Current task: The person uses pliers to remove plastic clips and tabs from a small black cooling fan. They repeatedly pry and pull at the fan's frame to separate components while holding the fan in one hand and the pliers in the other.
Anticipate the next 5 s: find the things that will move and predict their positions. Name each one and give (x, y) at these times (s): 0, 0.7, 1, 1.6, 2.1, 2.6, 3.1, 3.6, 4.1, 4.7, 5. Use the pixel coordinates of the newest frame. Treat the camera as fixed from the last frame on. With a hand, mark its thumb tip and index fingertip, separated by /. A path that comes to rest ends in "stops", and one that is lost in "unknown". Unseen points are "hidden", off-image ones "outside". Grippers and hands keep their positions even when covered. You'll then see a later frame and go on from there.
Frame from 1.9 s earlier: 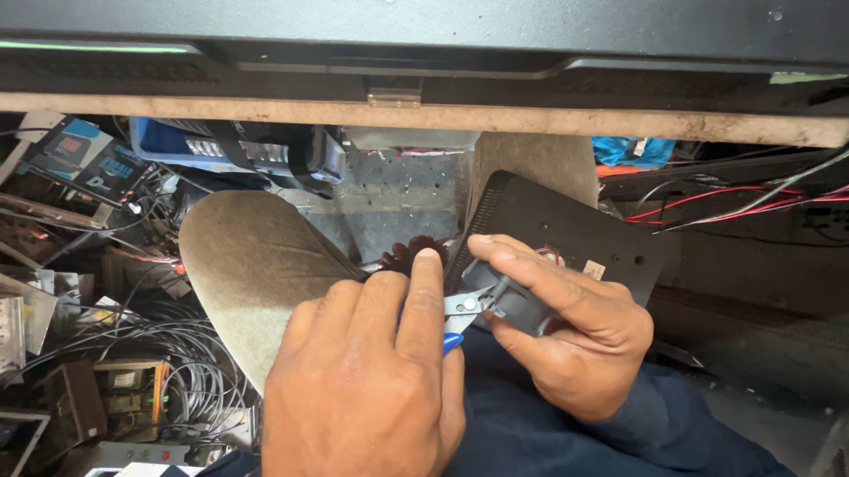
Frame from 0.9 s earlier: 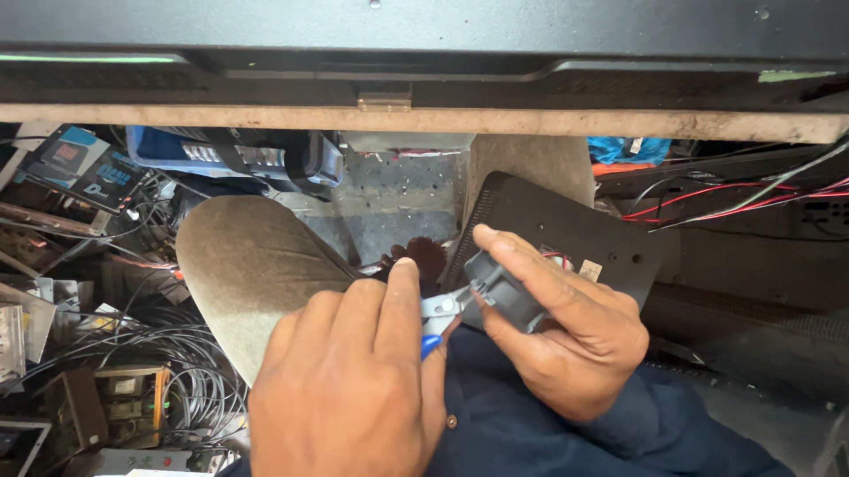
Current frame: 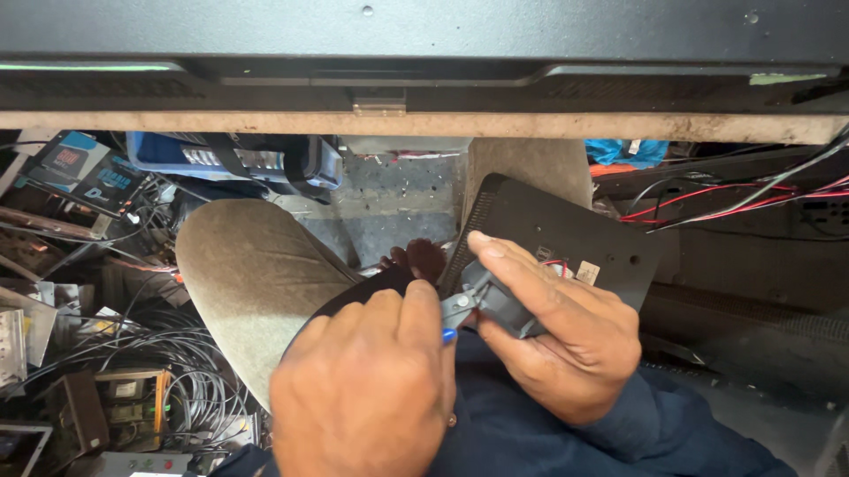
small black cooling fan: (503, 299) (503, 308) (504, 312) (501, 309) (481, 351) (494, 326) (490, 326) (486, 330) (506, 325) (511, 363) (509, 366)
blue-handled cutting pliers: (448, 321) (424, 321) (432, 308) (441, 303) (353, 286) (392, 358) (428, 356) (434, 348) (395, 330) (367, 342) (380, 348)
left hand: (453, 336)/(419, 307) (393, 324)/(392, 250) (400, 303)/(394, 237) (407, 305)/(398, 249) (342, 317)/(355, 240) (406, 390)/(403, 298) (436, 392)/(405, 290) (446, 370)/(411, 312) (395, 352)/(386, 265) (413, 371)/(427, 325) (422, 363)/(403, 338)
right hand: (483, 315)/(494, 245) (467, 315)/(477, 251) (470, 318)/(479, 257) (471, 318)/(480, 255) (461, 378)/(435, 331) (471, 352)/(462, 294) (469, 345)/(464, 278) (475, 353)/(467, 283) (496, 338)/(479, 280) (501, 385)/(470, 346) (499, 387)/(466, 345)

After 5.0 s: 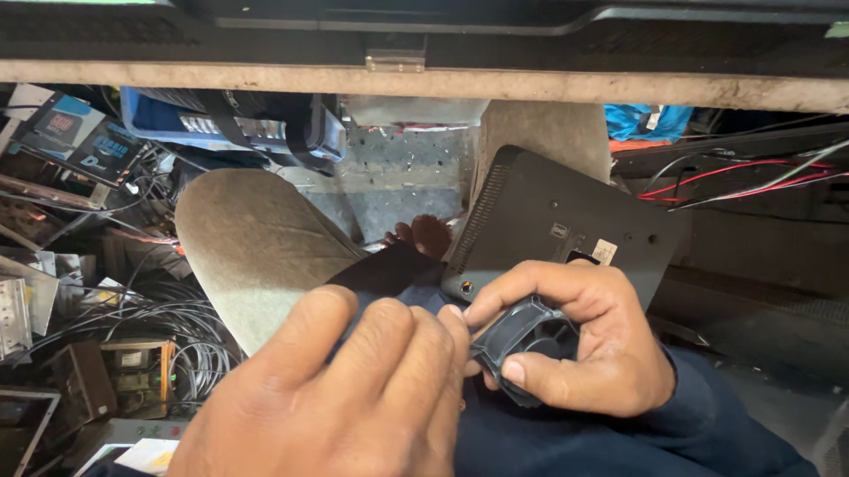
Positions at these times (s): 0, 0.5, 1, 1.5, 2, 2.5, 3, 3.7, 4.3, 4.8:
small black cooling fan: (527, 347) (540, 352) (519, 337) (492, 266) (491, 267) (487, 293) (494, 338) (514, 262) (531, 271) (531, 278)
blue-handled cutting pliers: (393, 328) (413, 337) (435, 334) (334, 270) (358, 350) (359, 354) (367, 383) (354, 327) (437, 363) (456, 350)
left hand: (438, 344)/(418, 317) (449, 361)/(436, 302) (449, 342)/(442, 284) (346, 283)/(331, 200) (383, 348)/(396, 292) (408, 349)/(406, 321) (435, 367)/(419, 347) (396, 338)/(385, 277) (422, 404)/(446, 316) (442, 390)/(456, 307)
right hand: (517, 369)/(480, 325) (540, 366)/(489, 299) (513, 347)/(481, 275) (588, 234)/(464, 206) (504, 322)/(465, 215) (498, 356)/(467, 235) (498, 371)/(478, 269) (590, 252)/(482, 187) (590, 232)/(480, 234) (594, 245)/(486, 234)

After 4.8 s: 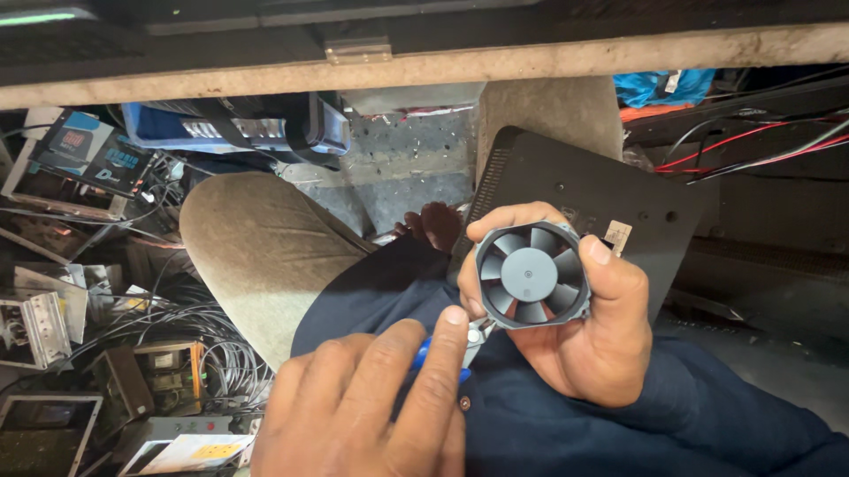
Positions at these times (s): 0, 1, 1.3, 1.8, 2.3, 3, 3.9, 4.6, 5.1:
small black cooling fan: (529, 276) (509, 262) (503, 272) (499, 281) (492, 285) (516, 277) (524, 275) (535, 274) (556, 278)
blue-handled cutting pliers: (454, 355) (398, 378) (408, 396) (394, 372) (417, 357) (436, 351) (407, 362) (431, 331) (443, 334)
left hand: (442, 397)/(450, 311) (453, 347)/(422, 301) (407, 414)/(404, 318) (395, 407)/(374, 314) (383, 375)/(378, 311) (406, 379)/(392, 327) (405, 397)/(390, 292) (397, 342)/(385, 281) (427, 299)/(391, 290)
right hand: (596, 237)/(480, 230) (587, 234)/(475, 214) (552, 322)/(479, 203) (505, 362)/(506, 213) (507, 380)/(505, 224) (534, 376)/(543, 213) (546, 365)/(533, 214) (509, 346)/(541, 199) (525, 341)/(564, 210)

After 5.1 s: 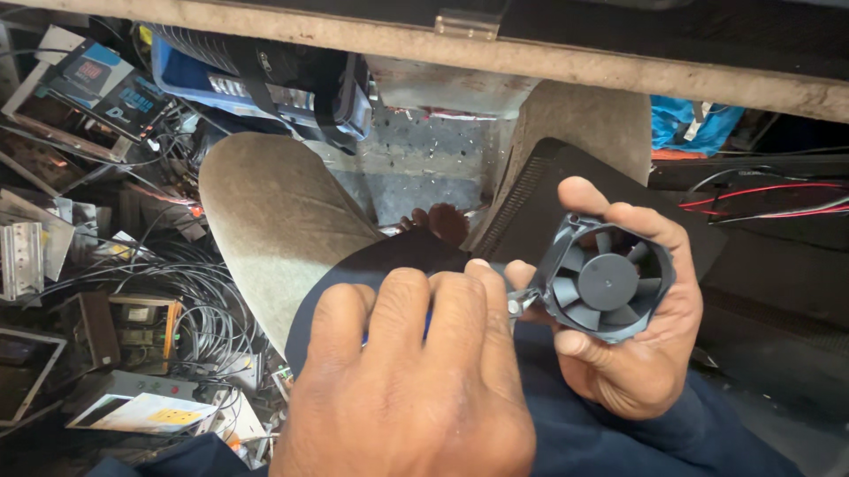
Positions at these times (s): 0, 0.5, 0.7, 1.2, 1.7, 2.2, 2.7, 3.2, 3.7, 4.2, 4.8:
small black cooling fan: (605, 280) (606, 279) (614, 269) (582, 277) (576, 289) (578, 287) (591, 279) (593, 276) (594, 286) (589, 300) (583, 306)
blue-handled cutting pliers: (511, 307) (511, 308) (486, 304) (494, 349) (517, 357) (530, 358) (534, 424) (568, 442) (448, 334) (487, 300) hidden
left hand: (499, 272)/(465, 258) (498, 290)/(451, 314) (514, 318)/(495, 286) (448, 386)/(484, 279) (474, 366)/(499, 284) (538, 427)/(502, 299) (550, 457)/(533, 361) (487, 388)/(520, 331) (436, 373)/(442, 267) (454, 323)/(444, 241) (468, 291)/(457, 252)
right hand: (567, 335)/(620, 218) (568, 330)/(617, 215) (584, 327)/(617, 204) (634, 329)/(557, 207) (636, 345)/(545, 221) (636, 341)/(548, 219) (638, 343)/(576, 206) (608, 348)/(595, 207) (541, 338)/(630, 201) (531, 362)/(598, 240) (535, 369)/(587, 251)

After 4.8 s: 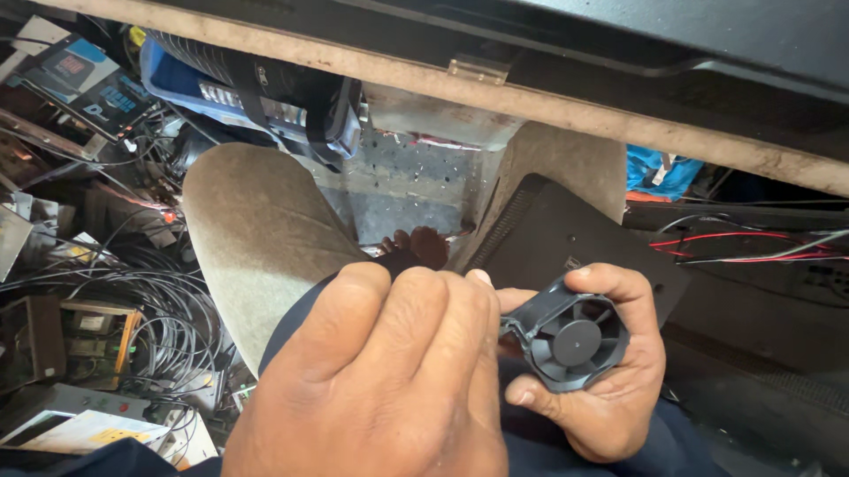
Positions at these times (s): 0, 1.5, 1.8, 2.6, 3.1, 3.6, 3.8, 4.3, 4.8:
small black cooling fan: (569, 337) (571, 338) (572, 356) (563, 340) (553, 349) (548, 362) (548, 360) (579, 341) (560, 354)
blue-handled cutting pliers: hidden (424, 323) (417, 279) (423, 377) (463, 376) (462, 399) (462, 398) (435, 375) (465, 352)
left hand: (471, 316)/(462, 279) (456, 333)/(448, 281) (455, 281)/(439, 258) (377, 440)/(419, 337) (413, 409)/(446, 332) (434, 462)/(452, 358) (436, 442)/(444, 359) (458, 414)/(467, 344) (491, 368)/(487, 311)
right hand: (522, 396)/(573, 284) (529, 398)/(563, 275) (520, 418)/(564, 285) (530, 392)/(540, 274) (525, 401)/(526, 289) (535, 423)/(500, 313) (539, 425)/(509, 320) (567, 400)/(536, 286) (519, 403)/(547, 300)

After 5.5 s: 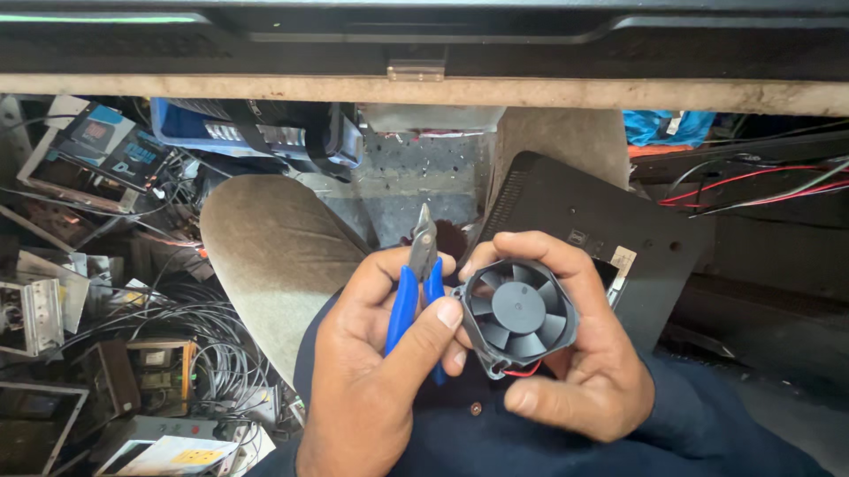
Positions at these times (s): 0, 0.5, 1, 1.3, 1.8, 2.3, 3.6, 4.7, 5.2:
small black cooling fan: (517, 313) (529, 316) (517, 320) (516, 314) (518, 315) (541, 298) (582, 324) (583, 335) (576, 338)
blue-handled cutting pliers: (418, 291) (408, 407) (425, 391) (424, 387) (444, 393) (428, 385) (464, 360) (471, 365) (457, 367)
left hand: (444, 317)/(443, 276) (402, 451)/(422, 362) (384, 432)/(437, 342) (386, 427)/(433, 336) (447, 442)/(432, 349) (453, 422)/(440, 349) (445, 370)/(430, 309) (424, 352)/(430, 348) (433, 403)/(420, 330)
right hand: (523, 399)/(514, 249) (526, 394)/(528, 252) (522, 396)/(502, 248) (515, 387)/(504, 246) (521, 390)/(514, 254) (536, 372)/(544, 235) (521, 356)/(565, 252) (523, 363)/(559, 262) (520, 367)/(545, 264)

